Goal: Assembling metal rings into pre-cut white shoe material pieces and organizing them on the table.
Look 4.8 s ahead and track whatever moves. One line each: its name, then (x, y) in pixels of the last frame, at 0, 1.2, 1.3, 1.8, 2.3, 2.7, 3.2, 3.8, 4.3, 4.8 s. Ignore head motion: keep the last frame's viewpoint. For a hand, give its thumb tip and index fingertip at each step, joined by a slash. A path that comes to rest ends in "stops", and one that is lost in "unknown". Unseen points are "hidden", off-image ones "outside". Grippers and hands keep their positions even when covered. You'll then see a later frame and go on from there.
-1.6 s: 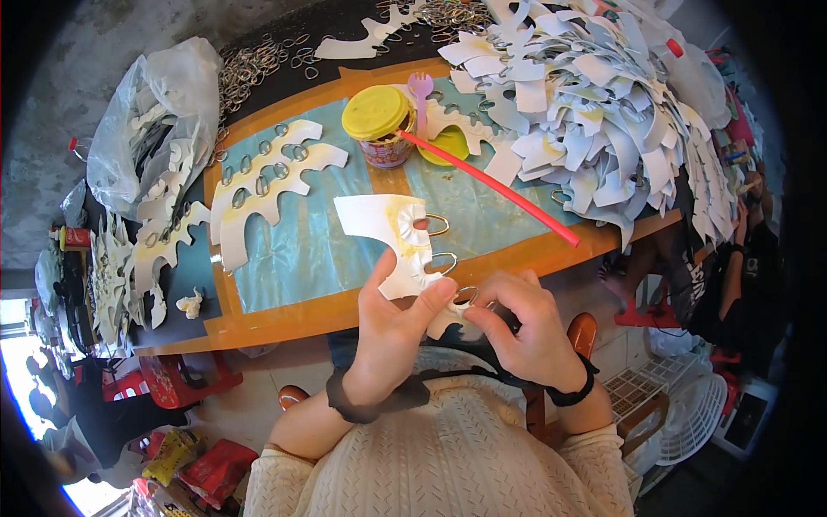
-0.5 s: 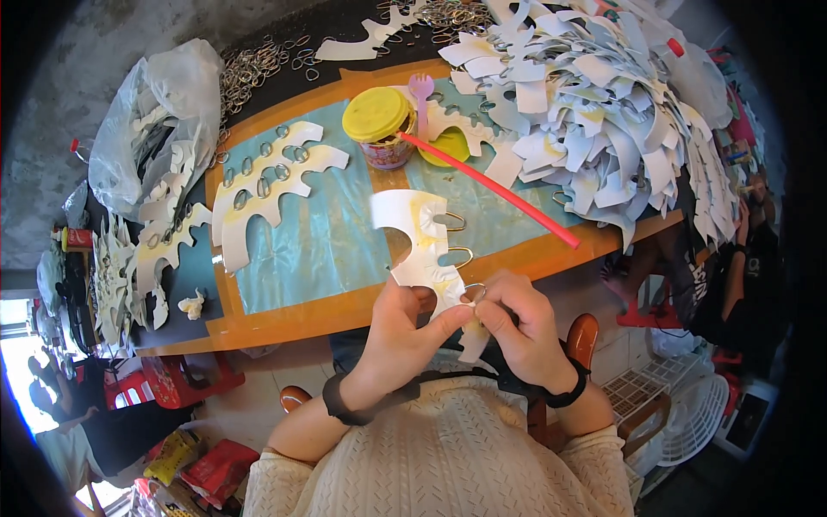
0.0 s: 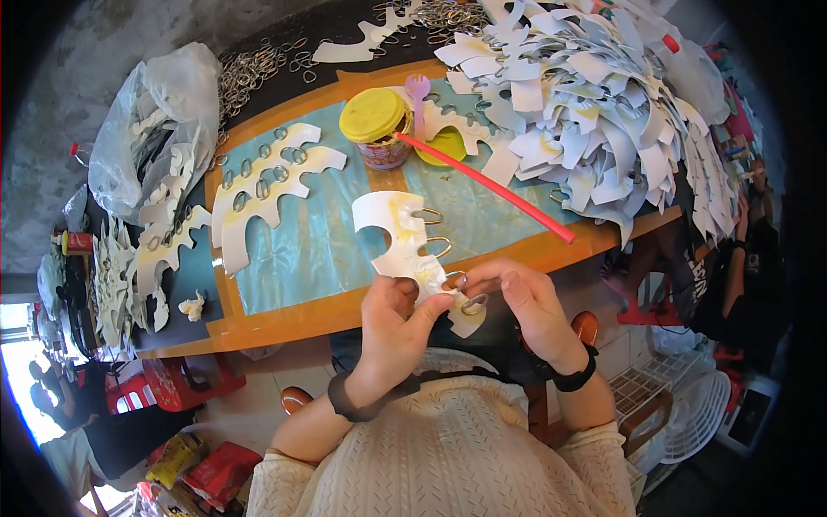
white shoe piece with metal rings: (416, 262) (441, 258) (446, 260) (494, 276) (476, 277) (482, 277) (476, 269) (483, 269) (481, 283) (483, 278)
left hand: (447, 299)/(421, 256) (398, 257)/(409, 245) (442, 216)/(454, 202) (491, 259)/(499, 243) (471, 249)/(462, 216) (471, 260)/(463, 204) (460, 245)/(431, 181) (466, 270)/(478, 221) (466, 274)/(458, 214) (472, 272)/(479, 215)
right hand: (501, 274)/(465, 277) (514, 269)/(496, 257) (514, 268)/(496, 260) (514, 228)/(506, 209) (500, 253)/(504, 210) (504, 250)/(507, 210) (500, 236)/(483, 198) (491, 267)/(529, 221) (491, 277)/(529, 215) (497, 267)/(530, 245)

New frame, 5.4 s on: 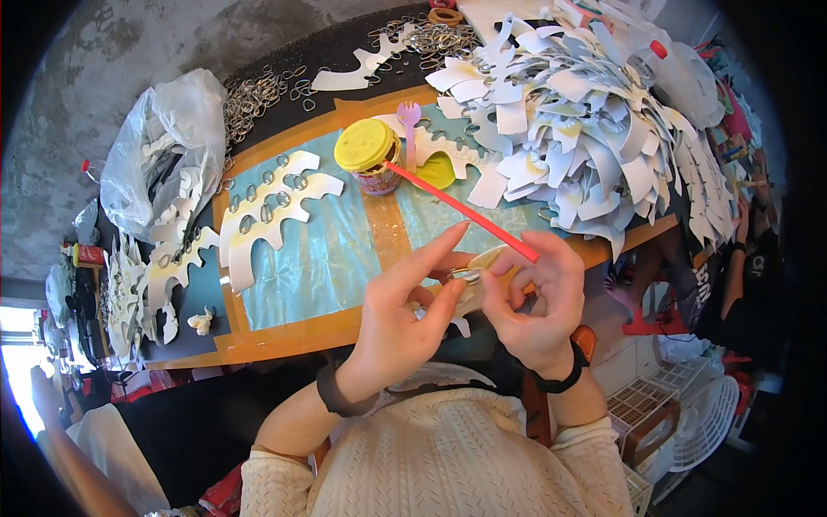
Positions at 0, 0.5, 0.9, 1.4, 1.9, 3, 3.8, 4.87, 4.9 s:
left hand: (454, 282)/(461, 225) (453, 290)/(477, 230) (467, 292)/(476, 234) (454, 275)/(440, 217) (443, 277)/(444, 230) (453, 275)/(454, 279) (459, 302)/(465, 292) (457, 298)/(457, 291) (457, 298)/(457, 291)
right hand: (483, 277)/(524, 228) (482, 280)/(524, 230) (481, 286)/(523, 223) (503, 270)/(541, 209) (482, 284)/(492, 225) (497, 260)/(498, 217) (478, 305)/(460, 291) (481, 299)/(475, 279) (482, 298)/(475, 278)

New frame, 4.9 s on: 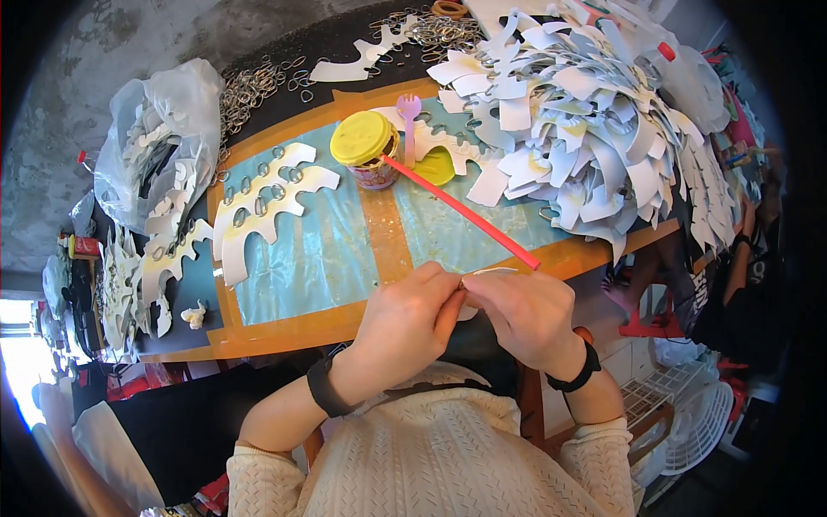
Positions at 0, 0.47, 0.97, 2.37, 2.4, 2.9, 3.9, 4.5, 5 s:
white shoe piece with metal rings: (467, 308) (464, 313) (462, 320) (458, 319) (458, 320) (460, 314) (463, 301) (476, 304) (449, 279)
left hand: (453, 298)/(454, 291) (454, 301)/(459, 290) (464, 295)/(466, 285) (469, 282)/(468, 286) (469, 281)/(469, 286) (467, 279)/(467, 275) (461, 284)/(438, 222) (462, 304)/(458, 224) (439, 283)/(418, 215)
right hand: (479, 299)/(473, 279) (479, 303)/(465, 278) (475, 302)/(482, 269) (478, 305)/(484, 301) (478, 306)/(485, 301) (492, 321)/(479, 294) (493, 294)/(521, 258) (496, 270)/(501, 241) (496, 281)/(490, 223)

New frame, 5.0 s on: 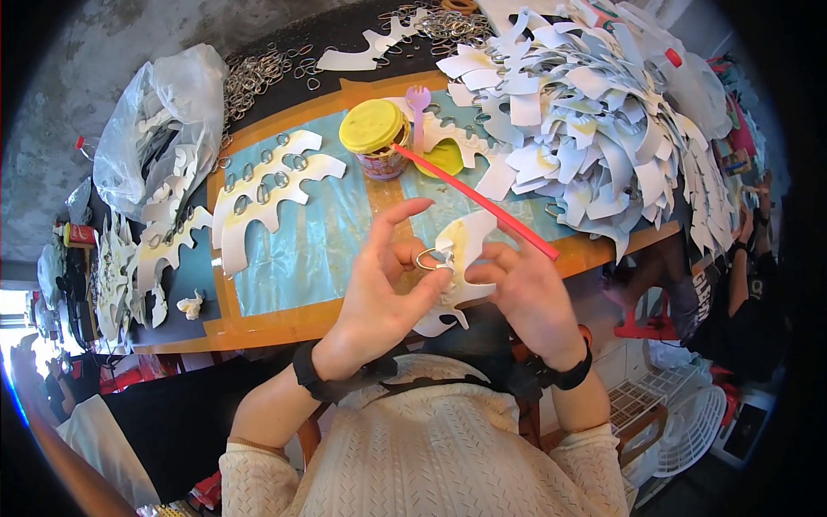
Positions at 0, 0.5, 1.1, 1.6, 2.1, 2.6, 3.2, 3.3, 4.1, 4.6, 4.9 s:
white shoe piece with metal rings: (456, 271) (440, 272) (438, 265) (437, 264) (441, 263) (441, 255) stops
left hand: (446, 275)/(426, 206) (427, 297)/(399, 246) (404, 289)/(407, 276) (407, 286)/(405, 277) (402, 279)/(399, 270) (402, 280)/(400, 269) (408, 308)/(414, 275) (405, 310)/(410, 267) (415, 318)/(425, 282) (389, 302)/(402, 270) (392, 312)/(406, 288)
right hand: (504, 275)/(498, 216) (457, 254)/(439, 208) (428, 275)/(416, 258) (423, 275)/(417, 261) (424, 265)/(418, 242) (424, 268)/(425, 271) (440, 269)/(425, 263) (444, 270)/(421, 263) (459, 265)/(430, 251) (451, 276)/(434, 262) (461, 283)/(435, 265)

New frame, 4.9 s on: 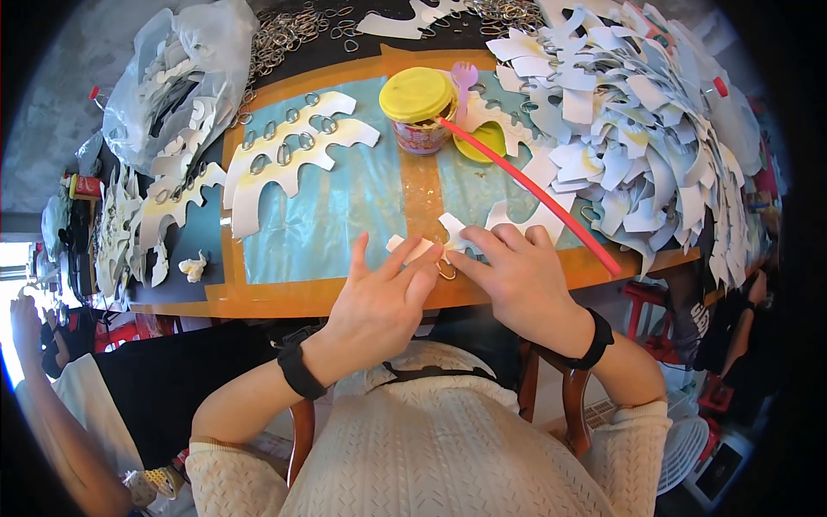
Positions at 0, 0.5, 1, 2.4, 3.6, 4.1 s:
white shoe piece with metal rings: (468, 240) (473, 240) (473, 236) (477, 238) (487, 248) (469, 281)
left hand: (411, 297)/(431, 274) (417, 296)/(431, 275) (418, 295)/(434, 274) (417, 269)/(435, 251) (462, 278)/(444, 246) (491, 330)/(478, 286)
right hand: (489, 277)/(464, 254) (479, 278)/(473, 260) (475, 268)/(462, 244) (487, 279)/(466, 263) (486, 306)/(483, 293) (504, 326)/(505, 326)

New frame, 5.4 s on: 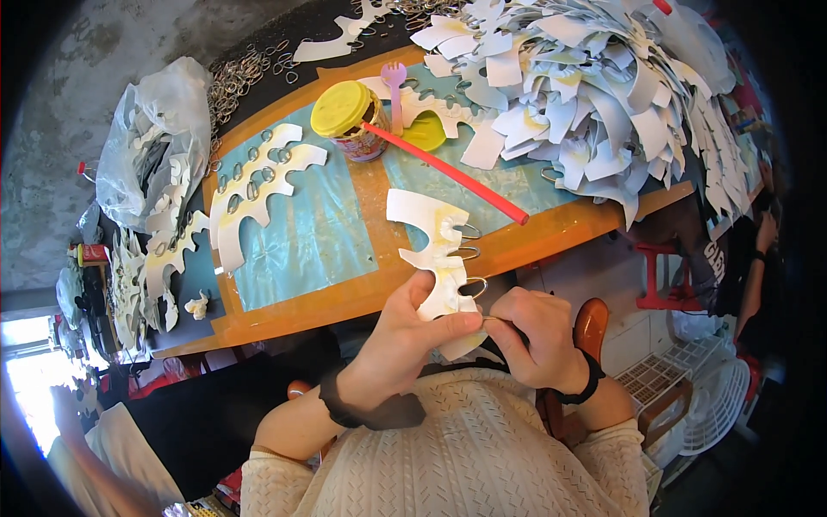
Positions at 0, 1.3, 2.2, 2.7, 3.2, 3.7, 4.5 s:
white shoe piece with metal rings: (443, 269) (440, 268) (441, 256) (431, 265) (428, 278) (430, 267) (434, 256)
left hand: (477, 315)/(465, 274) (468, 303)/(463, 262) (471, 324)/(455, 261) (454, 300)/(459, 292) (473, 321)/(456, 282) (465, 300)/(449, 264) (464, 298)/(448, 262)
right hand: (489, 321)/(494, 321) (485, 304)/(494, 309) (475, 291)/(487, 299) (479, 293)/(486, 297) (482, 306)/(483, 311) stops

